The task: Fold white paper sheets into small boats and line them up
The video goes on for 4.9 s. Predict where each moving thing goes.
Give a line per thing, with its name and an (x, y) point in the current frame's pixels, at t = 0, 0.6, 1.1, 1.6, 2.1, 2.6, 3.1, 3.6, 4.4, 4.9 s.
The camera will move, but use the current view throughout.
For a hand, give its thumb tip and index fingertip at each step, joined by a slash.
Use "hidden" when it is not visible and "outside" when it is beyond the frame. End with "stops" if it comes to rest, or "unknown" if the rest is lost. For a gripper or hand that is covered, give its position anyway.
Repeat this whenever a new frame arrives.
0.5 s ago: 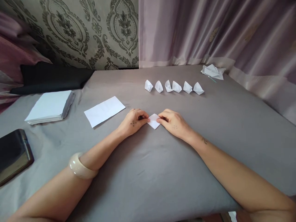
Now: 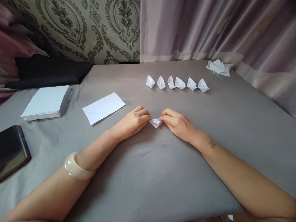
white paper boat: (155, 123) (155, 122) (154, 122) (155, 123) (158, 122) (157, 125) (162, 129) (164, 124) (159, 124) (158, 125)
left hand: (150, 120)/(153, 120) (152, 130)/(154, 125) (160, 141)/(157, 132) (161, 137)/(158, 124) (157, 122)/(152, 123) (157, 126)/(156, 123) (162, 131)/(159, 130) (160, 125)/(160, 128) (163, 133)/(159, 124) (161, 127)/(159, 123)
right hand: (164, 120)/(158, 122) (168, 126)/(159, 124) (167, 130)/(153, 121) (170, 128)/(158, 122) (164, 124)/(164, 125) (162, 125)/(162, 125) (171, 124)/(166, 133) (172, 123)/(167, 127) (160, 131)/(161, 119) (160, 125)/(157, 120)

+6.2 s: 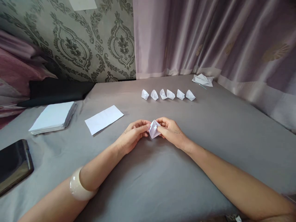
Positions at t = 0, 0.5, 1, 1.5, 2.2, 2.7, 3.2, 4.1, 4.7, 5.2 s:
white paper boat: (154, 129) (156, 128) (152, 130) (151, 130) (149, 133) (149, 125) (151, 129) (151, 129) (150, 133) (149, 128)
left hand: (152, 124)/(153, 126) (154, 127)/(153, 130) (147, 123)/(148, 126) (151, 125)/(148, 125) (149, 122)/(147, 124) (150, 127)/(150, 123) (154, 130)/(153, 128) (152, 128)/(151, 128) (152, 127)/(150, 131) (149, 122)/(151, 128)
right hand: (155, 128)/(153, 124) (157, 129)/(153, 122) (157, 124)/(156, 125) (154, 128)/(151, 129) (152, 129)/(150, 131) (154, 126)/(153, 126) (153, 126)/(153, 131) (154, 127)/(153, 126) (152, 132)/(147, 129) (154, 128)/(151, 131)

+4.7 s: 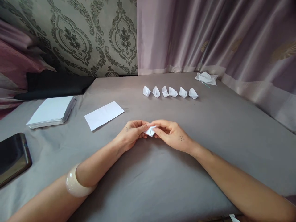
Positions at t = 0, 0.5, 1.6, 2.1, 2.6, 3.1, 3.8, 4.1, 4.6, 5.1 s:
left hand: (153, 125)/(151, 129) (151, 120)/(152, 126) (150, 127)/(151, 123) (151, 131)/(154, 129) (153, 132)/(154, 129) (153, 129)/(153, 127) (150, 131)/(152, 129) (146, 130)/(151, 130) (147, 132)/(147, 133) (149, 129)/(149, 131)
right hand: (153, 130)/(148, 126) (156, 125)/(153, 128) (158, 127)/(149, 121) (155, 131)/(154, 129) (157, 131)/(156, 130) (157, 130)/(150, 126) (156, 131)/(154, 131) (160, 131)/(157, 132) (160, 131)/(160, 134) (159, 128)/(159, 131)

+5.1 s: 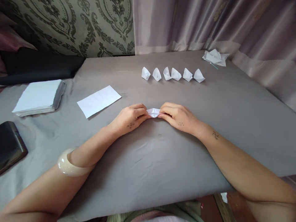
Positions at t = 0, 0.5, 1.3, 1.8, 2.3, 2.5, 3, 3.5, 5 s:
left hand: (149, 116)/(149, 118) (154, 118)/(151, 117) (154, 113)/(151, 116) (150, 112)/(151, 116) (147, 120)/(153, 115) (147, 120)/(151, 116) (145, 114)/(153, 117) (153, 112)/(152, 110) (151, 107)/(153, 112)
right hand: (160, 115)/(160, 118) (161, 116)/(159, 117) (162, 116)/(159, 117) (154, 116)/(153, 121) (155, 119)/(152, 121) (156, 121)/(151, 123) (162, 106)/(160, 112) (155, 111)/(155, 114) (154, 110)/(154, 112)

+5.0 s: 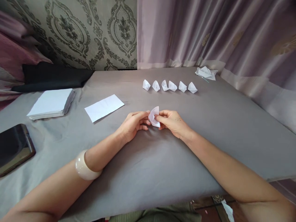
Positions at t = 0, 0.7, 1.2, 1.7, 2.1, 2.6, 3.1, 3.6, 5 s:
left hand: (151, 113)/(153, 117) (154, 116)/(154, 117) (152, 114)/(151, 115) (153, 115)/(155, 112) (153, 114)/(156, 112) (153, 112)/(158, 113) (145, 116)/(148, 109) (148, 118)/(150, 121) (148, 122)/(149, 117)

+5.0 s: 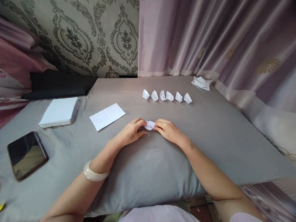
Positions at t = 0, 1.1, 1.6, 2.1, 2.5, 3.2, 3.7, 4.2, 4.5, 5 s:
white paper boat: (150, 126) (153, 125) (139, 102) (135, 94) stops
white rectangular paper sheet: (107, 117) (107, 117) (107, 117) (107, 117) (109, 116) (146, 123) stops
left hand: (146, 132)/(148, 127) (148, 126)/(150, 128) (129, 112)/(130, 108) (125, 115)/(124, 116) (124, 114)/(125, 115) (143, 134)/(147, 132) (141, 126)/(141, 130) (138, 118)/(138, 121) stops
right hand: (155, 128)/(153, 130) (155, 128)/(154, 130) (142, 106)/(141, 108) (135, 97)/(137, 96) (144, 119)/(142, 118) (157, 132)/(153, 134) (156, 126)/(155, 128) (155, 120)/(156, 123) stops

